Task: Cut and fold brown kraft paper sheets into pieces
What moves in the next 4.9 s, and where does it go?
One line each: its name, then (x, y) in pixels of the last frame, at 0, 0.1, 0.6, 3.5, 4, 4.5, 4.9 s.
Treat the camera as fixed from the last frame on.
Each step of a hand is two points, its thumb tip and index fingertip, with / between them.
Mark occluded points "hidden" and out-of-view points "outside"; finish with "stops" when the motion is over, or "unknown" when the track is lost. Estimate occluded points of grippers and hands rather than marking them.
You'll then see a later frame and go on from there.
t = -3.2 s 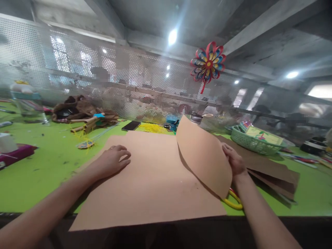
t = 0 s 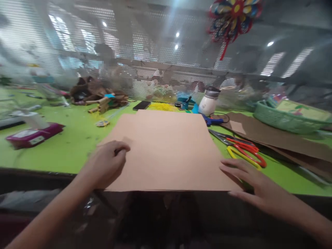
brown kraft paper sheet: (166, 152) (166, 153) (165, 154) (161, 146) (160, 133) (167, 125) (168, 126)
brown kraft paper sheet: hidden hidden hidden (169, 175) (161, 143) (168, 126) (170, 126)
left hand: (124, 151)/(128, 151) (123, 152)/(127, 152) (111, 194)/(116, 166) unknown
right hand: (230, 192)/(219, 169) (230, 192)/(219, 170) (235, 193)/(222, 171) (220, 160)/(212, 154) (222, 156)/(214, 153) (214, 142)/(213, 146) (213, 143)/(210, 146)

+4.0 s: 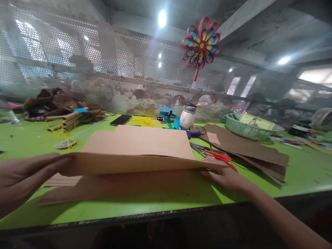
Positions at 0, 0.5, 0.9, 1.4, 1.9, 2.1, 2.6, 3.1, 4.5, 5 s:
brown kraft paper sheet: (140, 152) (147, 144) (149, 144) (146, 147) (145, 152) (145, 153) (144, 155) (145, 155) (147, 158) (142, 157)
brown kraft paper sheet: (140, 165) (147, 146) (149, 146) (146, 149) (145, 154) (145, 155) (144, 157) (145, 157) (147, 160) (142, 159)
right hand: (203, 172)/(196, 169) (196, 158)/(195, 161) (194, 159)/(192, 161) (196, 165)/(192, 166) (197, 166)/(199, 172) (197, 165)/(198, 170) (196, 166)/(195, 164) (195, 166)/(203, 167) (193, 167)/(189, 165) (182, 175)/(177, 178)

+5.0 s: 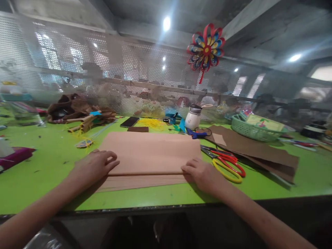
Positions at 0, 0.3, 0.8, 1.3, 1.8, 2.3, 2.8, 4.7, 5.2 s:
brown kraft paper sheet: (151, 156) (152, 155) (154, 155) (157, 155) (157, 155) (158, 156) stops
brown kraft paper sheet: (151, 157) (151, 156) (154, 157) (157, 156) (156, 156) (158, 157) (159, 158) (156, 164) (159, 160)
right hand: (189, 173)/(184, 175) (168, 189)/(170, 176) (168, 190)/(168, 177) (169, 188)/(167, 176) (189, 185)/(188, 175) (205, 181)/(203, 172) (206, 185)/(203, 175) unknown

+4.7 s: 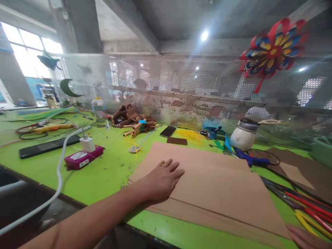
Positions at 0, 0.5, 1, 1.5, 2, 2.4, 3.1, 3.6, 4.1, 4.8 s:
brown kraft paper sheet: (210, 187) (210, 187) (210, 187) (216, 183) (208, 182) (212, 177) (219, 139) (305, 162) (325, 198) (328, 194)
brown kraft paper sheet: (207, 188) (211, 184) (212, 179) (211, 187) (211, 191) (214, 192) (209, 180) (201, 182) stops
left hand: (179, 180)/(185, 172) (181, 174)/(179, 175) (206, 199)/(204, 205) (211, 207)/(207, 215) (211, 206)/(207, 215) (212, 207)/(212, 215) (208, 209)/(211, 213) (210, 210)/(216, 197) (214, 215)/(217, 198) (210, 207)/(205, 183)

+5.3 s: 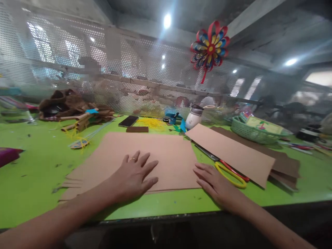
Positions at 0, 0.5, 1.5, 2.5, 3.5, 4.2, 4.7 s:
brown kraft paper sheet: (153, 165) (153, 165) (153, 165) (153, 165) (149, 168) stops
left hand: (157, 179)/(158, 163) (156, 177)/(158, 162) (155, 181)/(153, 165) (169, 182)/(166, 168) (102, 152)/(102, 146) (115, 148)/(113, 144) (115, 146)/(114, 136)
right hand: (199, 180)/(193, 172) (192, 167)/(188, 159) (194, 174)/(189, 165) (194, 174)/(189, 164) (194, 173)/(189, 165) (197, 177)/(188, 171) (196, 176)/(188, 169)

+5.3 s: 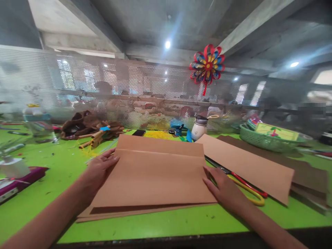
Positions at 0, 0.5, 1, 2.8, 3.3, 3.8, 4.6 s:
brown kraft paper sheet: (158, 176) (157, 177) (166, 179) (171, 180) (170, 180) (160, 180) (164, 181)
stack of folded kraft paper: (119, 214) (119, 214) (119, 214) (166, 177) (165, 172) (153, 165) (153, 160)
left hand: (124, 158)/(123, 147) (124, 160)/(122, 148) (125, 162)/(124, 147) (126, 167)/(119, 174) unknown

